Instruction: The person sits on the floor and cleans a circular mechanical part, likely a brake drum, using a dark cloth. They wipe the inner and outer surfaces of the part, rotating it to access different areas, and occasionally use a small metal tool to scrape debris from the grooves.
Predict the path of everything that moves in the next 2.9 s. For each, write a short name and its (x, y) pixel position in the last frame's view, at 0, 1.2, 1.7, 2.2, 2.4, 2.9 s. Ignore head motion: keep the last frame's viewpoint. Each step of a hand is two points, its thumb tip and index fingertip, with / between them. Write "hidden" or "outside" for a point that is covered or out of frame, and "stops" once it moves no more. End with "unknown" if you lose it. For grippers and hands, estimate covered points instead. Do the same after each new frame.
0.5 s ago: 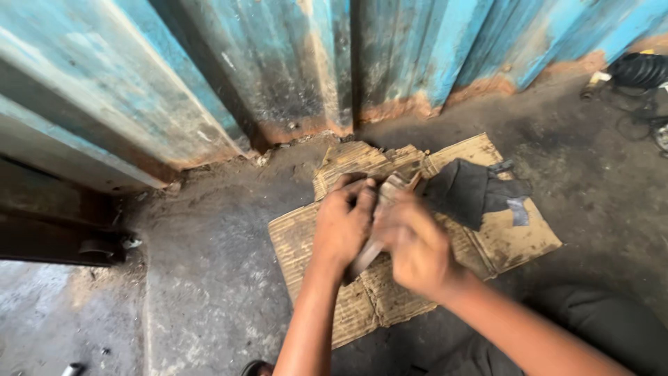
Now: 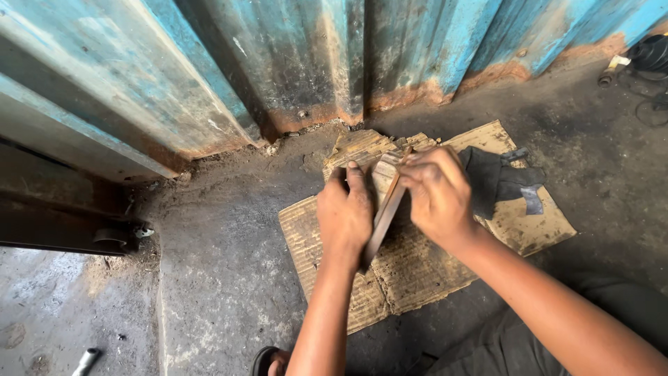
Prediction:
ribbed metal brake drum: (380, 209) (381, 225) (378, 223) (376, 228) (383, 228) (385, 228)
small thin scraping tool: (398, 173) (425, 156) hidden hidden hidden hidden
left hand: (349, 162)/(338, 166) (362, 171)/(373, 183) (363, 170)/(373, 186) (367, 173)/(375, 177) (370, 174)/(376, 180) (375, 173)/(378, 182)
right hand: (410, 176)/(408, 179) (443, 162)/(433, 148) (440, 178)/(421, 166) (418, 205)/(401, 203) (425, 181)/(411, 179) (411, 211)/(399, 208)

